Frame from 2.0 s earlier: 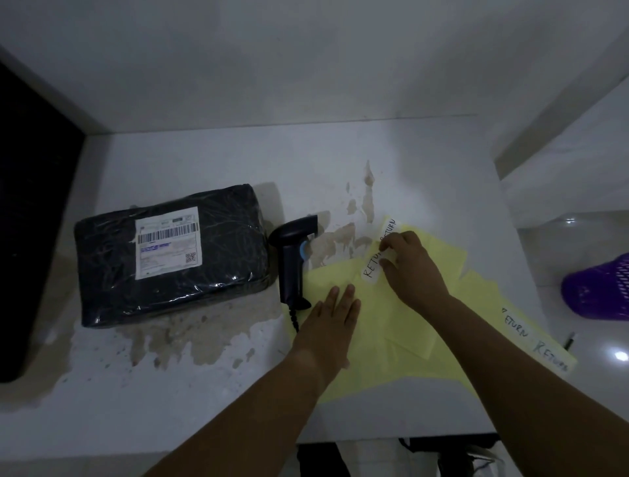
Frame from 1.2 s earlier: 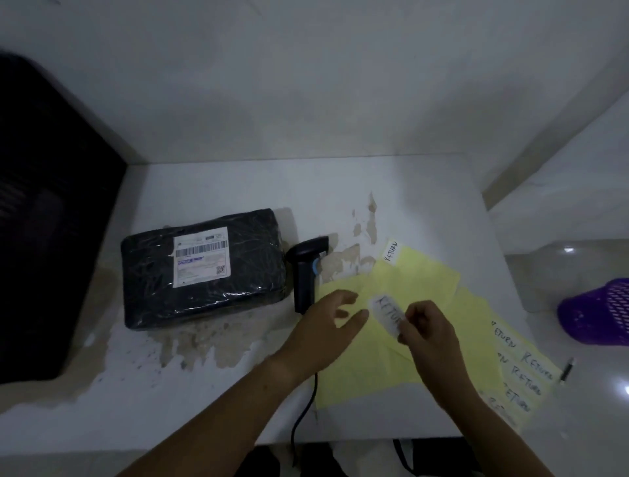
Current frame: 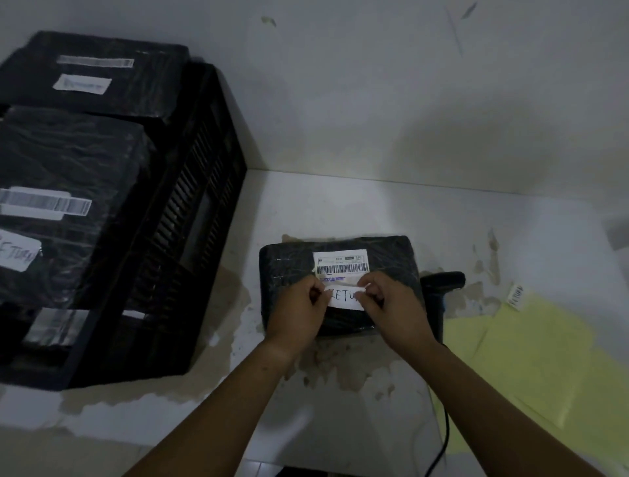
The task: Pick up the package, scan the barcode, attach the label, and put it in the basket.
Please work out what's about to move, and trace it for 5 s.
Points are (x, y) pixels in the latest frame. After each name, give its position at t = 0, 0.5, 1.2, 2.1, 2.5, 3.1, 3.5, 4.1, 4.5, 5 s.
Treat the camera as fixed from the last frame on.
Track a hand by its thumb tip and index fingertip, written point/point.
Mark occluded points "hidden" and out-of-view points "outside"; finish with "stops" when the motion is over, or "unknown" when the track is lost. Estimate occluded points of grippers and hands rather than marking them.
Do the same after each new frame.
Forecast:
white handwritten RETURN label: (345, 296) (342, 297) (343, 299) (346, 300) (343, 300) (343, 301) (345, 301) (344, 302) (343, 300) (334, 302)
left hand: (329, 289)/(323, 298) (329, 294)/(323, 301) (328, 296)/(321, 299) (335, 293)/(275, 261) (322, 287)/(277, 262) (333, 294)/(277, 260) (328, 294)/(277, 261) (337, 300)/(278, 261) (303, 288)/(269, 258) (272, 281)/(270, 285)
right hand: (358, 293)/(360, 284) (354, 296)/(360, 288) (357, 300)/(362, 297) (356, 292)/(392, 266) (364, 285)/(389, 265) (354, 295)/(390, 264) (367, 291)/(389, 265) (352, 297)/(389, 266) (373, 290)/(398, 262) (380, 290)/(403, 274)

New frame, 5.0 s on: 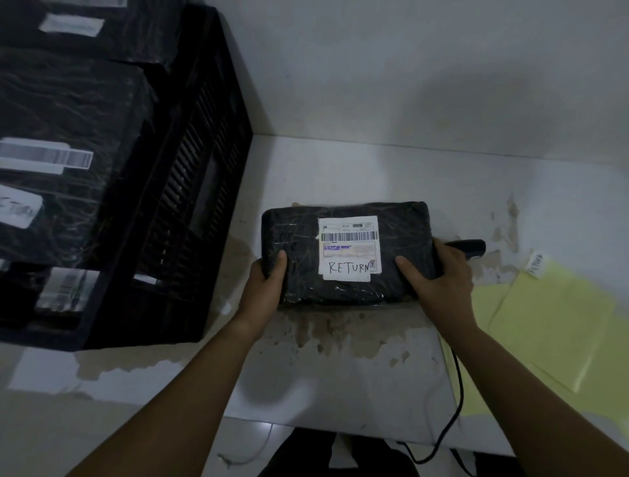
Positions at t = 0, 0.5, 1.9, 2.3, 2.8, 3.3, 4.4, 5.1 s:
black plastic-wrapped package with shipping label: (348, 254) (369, 267) outside outside outside outside outside outside
white handwritten RETURN label: (349, 269) (369, 283) outside outside outside outside hidden hidden
left hand: (285, 247)/(282, 254) (285, 263)/(277, 258) outside outside outside outside outside outside
right hand: (398, 256)/(421, 240) (445, 280)/(472, 238) outside outside outside outside (27, 68)/(82, 3) outside

